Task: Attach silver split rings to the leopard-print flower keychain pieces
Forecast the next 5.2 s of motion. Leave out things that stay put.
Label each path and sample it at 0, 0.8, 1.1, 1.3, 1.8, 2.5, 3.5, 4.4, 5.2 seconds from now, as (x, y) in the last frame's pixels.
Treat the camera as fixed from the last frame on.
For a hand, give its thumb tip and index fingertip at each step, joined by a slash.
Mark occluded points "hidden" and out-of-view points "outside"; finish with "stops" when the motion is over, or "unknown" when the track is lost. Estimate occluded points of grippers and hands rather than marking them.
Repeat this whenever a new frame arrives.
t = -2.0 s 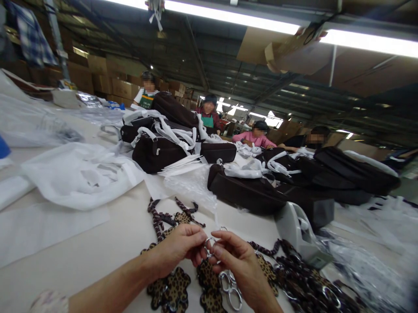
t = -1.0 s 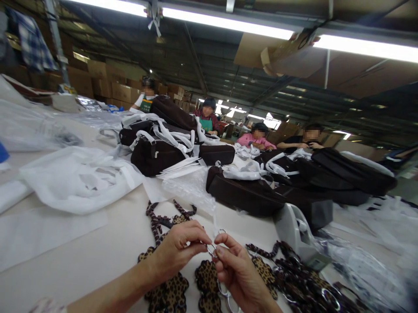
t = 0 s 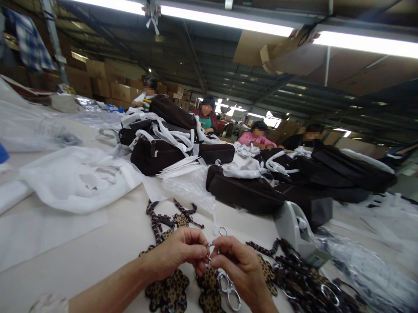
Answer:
silver split ring: (212, 251) (225, 243) (225, 244) (222, 247) (212, 258) (214, 247) (218, 249) (209, 248) (226, 232)
leopard-print flower charm: (208, 280) (211, 282) (203, 270) (197, 255) (193, 253) (198, 260) (209, 278) (201, 268) (220, 250)
dark braided cord: (185, 210) (185, 210) (185, 210) (185, 210) (185, 210) (185, 210) (185, 206) (196, 221) (203, 225)
left hand: (211, 253)/(208, 255) (212, 285)/(222, 268) (199, 269)/(208, 255) (195, 248)/(201, 248) (191, 250)/(193, 242) (192, 263)/(197, 260) (180, 212)/(183, 210) (204, 222)/(201, 218) (207, 229)/(207, 224)
right hand: (211, 260)/(211, 256) (227, 249)/(230, 244) (225, 249)/(228, 245) (223, 251)/(225, 247) (211, 260)/(212, 255) (213, 252)/(217, 246) (218, 255)/(218, 252) (208, 255)/(211, 251) (228, 234)/(231, 231)

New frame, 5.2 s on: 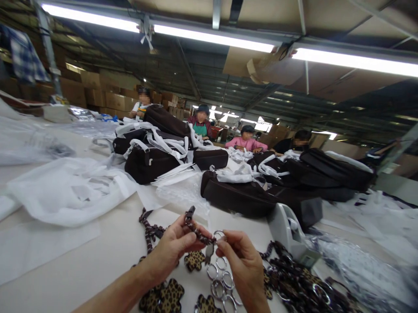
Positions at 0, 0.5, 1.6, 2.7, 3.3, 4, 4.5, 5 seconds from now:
silver split ring: (219, 237) (250, 262) hidden hidden hidden hidden hidden hidden
leopard-print flower charm: (209, 253) (241, 264) (241, 264) (241, 264) (241, 264) (241, 264) hidden hidden
dark braided cord: (197, 231) (249, 252) hidden hidden hidden hidden hidden hidden
silver split ring: hidden (228, 256) (202, 253) (200, 249) (201, 251) (199, 250) (206, 251) (207, 250)
left hand: (199, 234)/(200, 230) (180, 217)/(180, 219) (202, 253)/(198, 260) (201, 247)/(198, 255) (203, 253)/(200, 259) (203, 246)/(196, 255) (176, 217)/(176, 222) (189, 269)/(200, 276)
right hand: (220, 239)/(223, 236) (257, 231)/(253, 226) (210, 241)/(207, 248) (206, 252)/(205, 241) (202, 251)/(205, 255) (199, 256)/(200, 253) (208, 252)/(209, 252) (210, 253)/(210, 252)

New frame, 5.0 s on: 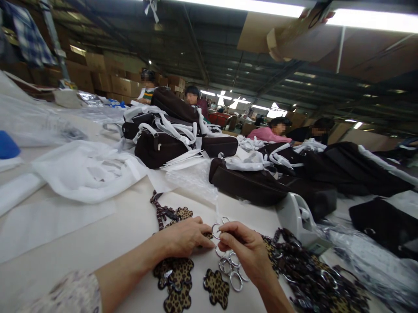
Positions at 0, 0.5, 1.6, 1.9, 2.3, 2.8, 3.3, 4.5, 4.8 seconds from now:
silver split ring: (217, 231) (215, 232) (214, 236) (211, 238) (208, 240) (207, 241) (219, 228) (218, 230) (215, 232)
leopard-print flower charm: (205, 237) (200, 241) (197, 231) (196, 219) (198, 223) (199, 227) (217, 238) (207, 247) (209, 248)
left hand: (199, 246)/(209, 253) (193, 241)/(206, 241) (197, 242)/(201, 238) (199, 231)/(206, 223) (202, 236)/(209, 232) (200, 237)/(210, 237) (180, 198)/(183, 205) (167, 212)/(174, 213) (157, 190)/(152, 195)
right hand: (220, 234)/(220, 233) (217, 236)/(218, 236) (216, 238)/(216, 237) (212, 238)/(213, 241) (209, 241)/(209, 241) (209, 240)/(209, 241) (221, 230)/(220, 234) (220, 233)/(219, 237) (219, 234)/(217, 236)

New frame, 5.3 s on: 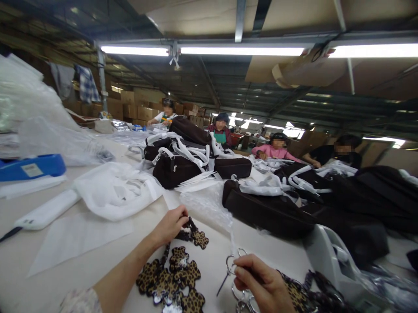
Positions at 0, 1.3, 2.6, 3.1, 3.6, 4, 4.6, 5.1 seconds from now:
silver split ring: (232, 264) (232, 267) (253, 250) hidden hidden hidden hidden (273, 283)
leopard-print flower charm: (223, 283) (225, 283) (243, 266) (267, 283) (293, 303) stops
dark braided cord: (187, 223) (209, 239) (228, 268) (254, 271) (281, 274) hidden hidden hidden
silver split ring: (242, 252) (242, 252) (242, 252) (242, 252) (242, 252) (242, 252) (242, 252) (221, 266)
dark braided cord: hidden hidden (179, 236) (179, 236) (179, 236) (181, 237) (185, 228) (190, 229)
left hand: (187, 219)/(188, 221) (209, 240)/(206, 253) (226, 266)/(237, 246) (197, 214)/(198, 211) (187, 206)/(189, 203) (185, 230)/(189, 233) (181, 232)/(187, 231) (191, 230)/(195, 225)
right hand: (234, 267)/(234, 272) (235, 267)/(234, 271) (257, 252)/(257, 250) (257, 263)/(255, 269) (236, 272)/(226, 264) (240, 270)/(237, 276) (237, 272)/(233, 275) (224, 268)/(218, 264)

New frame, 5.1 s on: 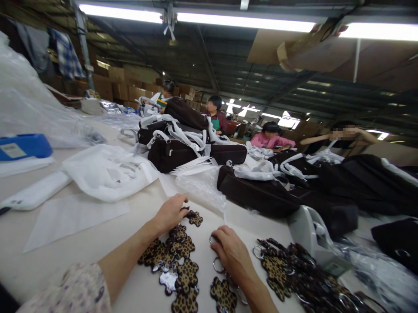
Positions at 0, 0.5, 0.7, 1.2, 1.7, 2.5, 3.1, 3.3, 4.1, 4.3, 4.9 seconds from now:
silver split ring: (214, 240) (220, 238) (222, 235) (218, 227) (219, 226) (223, 226) (226, 232) (227, 232) (222, 227) (221, 224) (222, 234)
left hand: (186, 210)/(189, 205) (213, 240)/(214, 247) (219, 239)/(213, 244) (217, 226)/(214, 238) (219, 231)/(214, 235) (217, 238)/(219, 241) (222, 238)/(221, 244) (222, 238)/(218, 241) (223, 234)/(214, 238) (222, 232)/(214, 230) (219, 240)/(213, 243)
right hand: (216, 242)/(211, 239) (213, 242)/(218, 240) (216, 244)/(220, 233) (221, 239)/(217, 238) (220, 240)/(223, 227) (222, 237)/(221, 228) (222, 246)/(218, 237) (222, 246)/(219, 238) (218, 240)/(212, 234) (221, 233)/(213, 238) (217, 249)/(218, 240)

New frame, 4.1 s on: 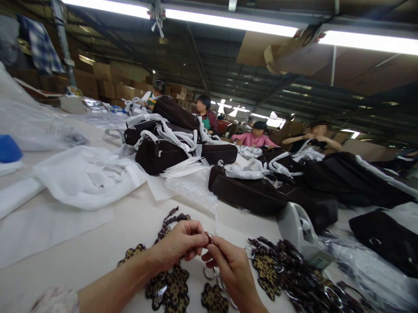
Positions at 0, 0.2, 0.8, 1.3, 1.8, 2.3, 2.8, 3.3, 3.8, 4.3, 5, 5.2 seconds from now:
silver split ring: (208, 239) (208, 235) (210, 245) (213, 241) (216, 241) (202, 262) (203, 262) (205, 263) (206, 260) stops
leopard-print flower charm: hidden hidden hidden (165, 239) (168, 238) (184, 242) (185, 243) (185, 236) (190, 241) (188, 240) (191, 243) (192, 246)
left hand: (213, 239)/(203, 243) (212, 237)/(204, 235) (208, 246)/(203, 249) (181, 208)/(180, 217) (165, 244)/(176, 245) (186, 251)/(197, 247) (191, 251)/(197, 243) (191, 244)/(195, 236) (194, 248)/(197, 238) (190, 245)/(195, 241) (191, 250)/(199, 249) (191, 254)/(199, 253)
right hand: (208, 246)/(201, 239) (210, 238)/(203, 244) (207, 255)/(208, 245) (212, 250)/(213, 246) (216, 248)/(217, 245) (200, 271)/(202, 263) (201, 271)/(203, 261) (203, 272)/(205, 262) (205, 269)/(205, 259) (203, 268)/(203, 259) (201, 262)/(202, 256) (201, 262)/(204, 257)

